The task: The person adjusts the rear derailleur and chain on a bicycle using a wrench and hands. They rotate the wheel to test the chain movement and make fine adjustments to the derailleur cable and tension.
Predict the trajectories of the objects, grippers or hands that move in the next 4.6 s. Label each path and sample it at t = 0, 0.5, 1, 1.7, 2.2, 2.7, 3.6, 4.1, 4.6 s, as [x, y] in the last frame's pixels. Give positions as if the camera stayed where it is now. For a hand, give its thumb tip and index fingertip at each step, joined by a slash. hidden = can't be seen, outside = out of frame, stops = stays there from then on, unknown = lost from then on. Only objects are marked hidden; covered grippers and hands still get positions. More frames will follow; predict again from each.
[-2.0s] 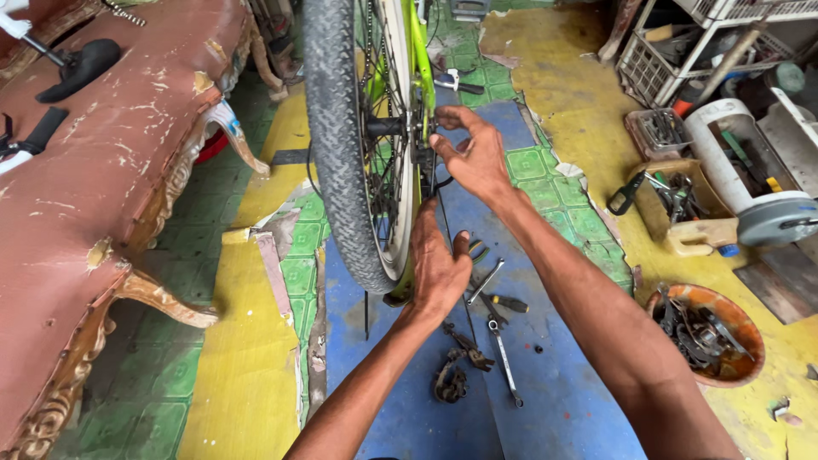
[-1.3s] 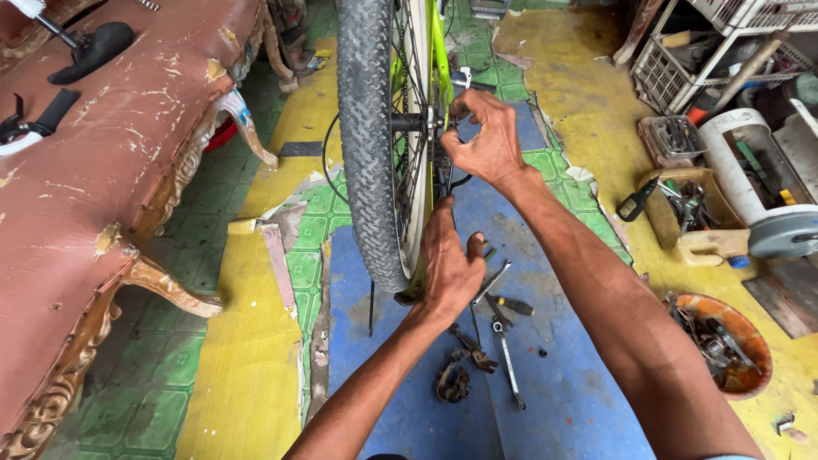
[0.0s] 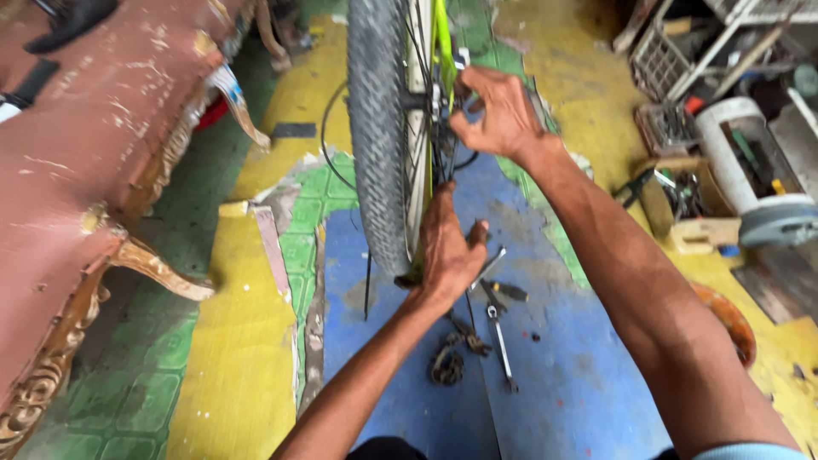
black metal kickstand: [463, 330] [463, 330] [463, 330] [463, 330] [463, 330] [465, 328] [469, 324] [616, 114] [599, 17]
left hand: [481, 223]/[449, 181] [481, 237]/[449, 195] [489, 278]/[489, 235] [501, 325]/[523, 294] [486, 340]/[506, 312] [414, 327]/[415, 309] [411, 257]/[370, 228] [432, 230]/[361, 183] [434, 217]/[371, 173]

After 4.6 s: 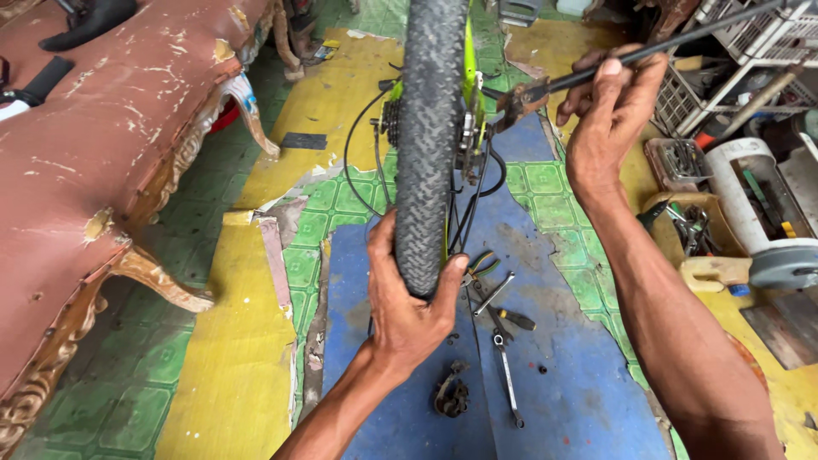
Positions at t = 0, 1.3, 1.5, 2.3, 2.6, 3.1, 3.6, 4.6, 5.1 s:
black metal kickstand: [626, 59] [516, 76] [521, 78] [605, 70] [567, 66] [584, 62] [610, 74] [577, 71] [574, 70]
left hand: [460, 259]/[398, 210] [436, 268]/[383, 215] [441, 269]/[389, 216] [484, 261]/[430, 218] [477, 257]/[424, 213] [498, 212]/[410, 155] [597, 86]/[583, 70] [584, 75]/[566, 69] [585, 81]/[562, 67]
right hand: [615, 60]/[612, 67] [557, 54]/[564, 55] [553, 52]/[565, 56] [577, 65]/[583, 64] [550, 57]/[563, 76] [552, 63]/[563, 56] [564, 82]/[575, 70] [532, 157]/[522, 148] [531, 154]/[503, 154]

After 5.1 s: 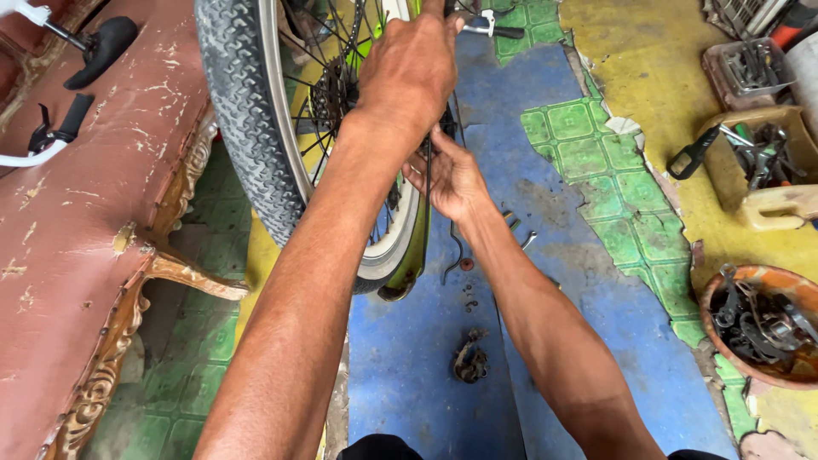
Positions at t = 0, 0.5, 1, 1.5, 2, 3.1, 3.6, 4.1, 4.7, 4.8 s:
black metal kickstand: [441, 13] [454, 19] [461, 27] [454, 23] stops
curved black metal bracket: [456, 249] [456, 249] [456, 249] [456, 249] [456, 249] [456, 249] [460, 217] [465, 178] [459, 119] [457, 117]
left hand: [456, 22]/[439, 9] [465, 32]/[448, 14] [464, 57]/[443, 24] [427, 156]/[394, 93] [442, 185]/[391, 147] [420, 149]/[407, 137] [418, 144]/[405, 127] [415, 145]/[403, 128] [408, 149]/[394, 130] [408, 149]/[394, 130]
right hand: [432, 114]/[413, 118] [427, 121]/[414, 114] [430, 120]/[415, 118] [429, 119]/[413, 114] [434, 120]/[415, 122] [447, 210]/[445, 213] [438, 247]/[434, 235] [438, 162]/[436, 156] [431, 124]/[434, 115] [432, 125]/[434, 115]

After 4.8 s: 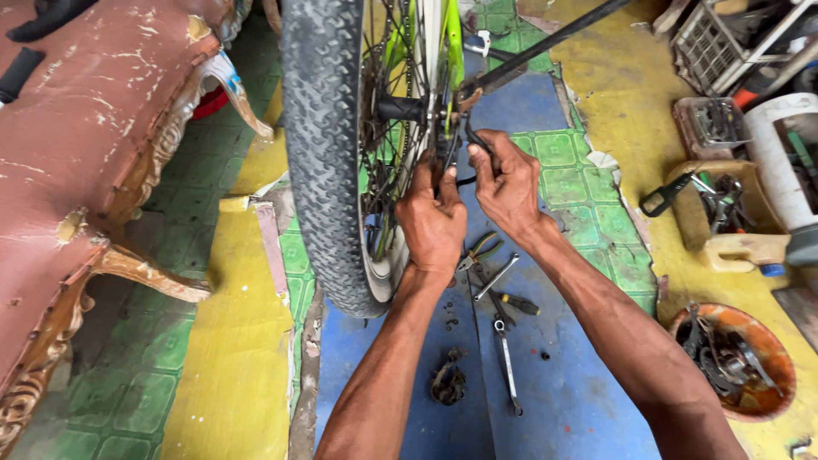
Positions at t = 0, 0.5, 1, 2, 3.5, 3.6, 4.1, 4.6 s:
small dark axle nut: [544, 355] [544, 355] [544, 355] [544, 355] [558, 364] [554, 361] [524, 196] [491, 145]
left hand: [450, 171]/[436, 149] [450, 178]/[438, 154] [468, 162]/[439, 160] [473, 142]/[446, 165] unknown
right hand: [474, 148]/[477, 137] [471, 155]/[468, 133] [477, 167]/[467, 140] [487, 173]/[475, 145] [546, 376]/[552, 368] [539, 373]/[550, 372] [523, 218]/[526, 207] [502, 180]/[507, 161]

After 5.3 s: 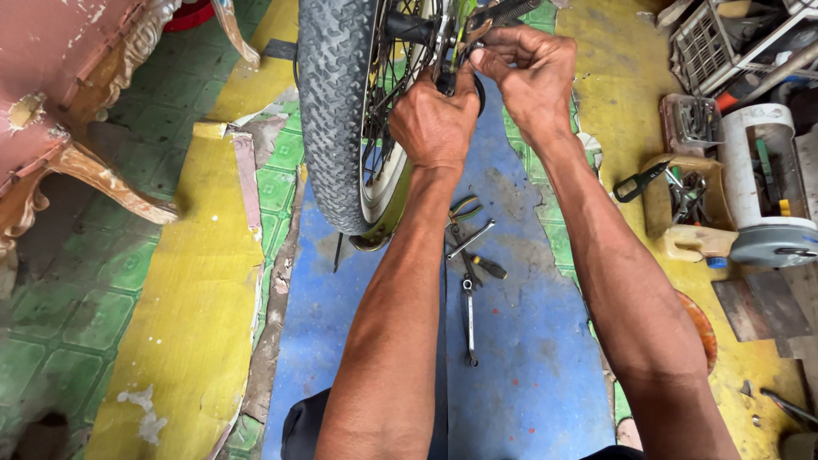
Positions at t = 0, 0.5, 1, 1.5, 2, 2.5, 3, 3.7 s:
small dark axle nut: [474, 47] [459, 36] [426, 36] [406, 27] [437, 5] outside outside outside
left hand: [470, 66]/[442, 86] [465, 64]/[438, 82] [454, 140]/[394, 90] outside outside outside outside outside
right hand: [476, 54]/[480, 42] [475, 37]/[474, 45] [462, 37]/[462, 46] [445, 42]/[447, 43] [460, 33]/[458, 39] outside/[442, 10] [458, 10]/[460, 20] [468, 17]/[455, 18]

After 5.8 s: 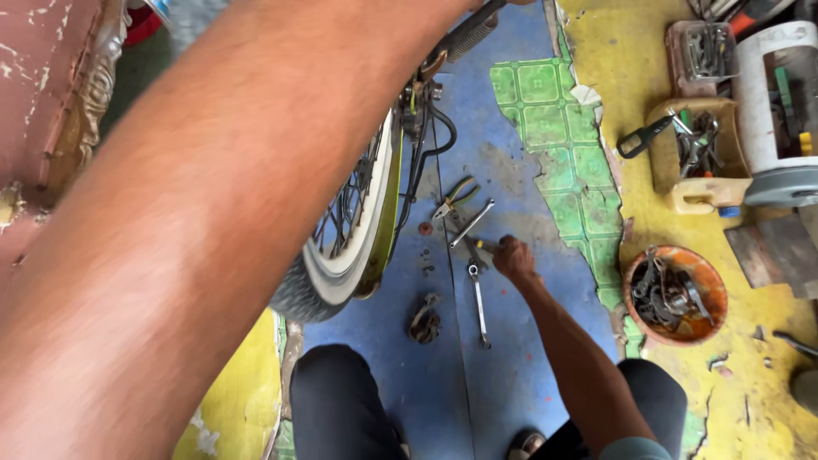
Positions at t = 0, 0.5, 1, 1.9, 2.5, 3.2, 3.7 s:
long silver ring wrench: [479, 305] [479, 305] [482, 242] [443, 170] [472, 198] [459, 191] [456, 197]
right hand: [488, 234]/[493, 228] [472, 242]/[475, 232] [469, 202]/[470, 193] [438, 137]/[436, 109] [440, 117]/[431, 132] [433, 136]/[428, 108] [441, 145]/[427, 143]

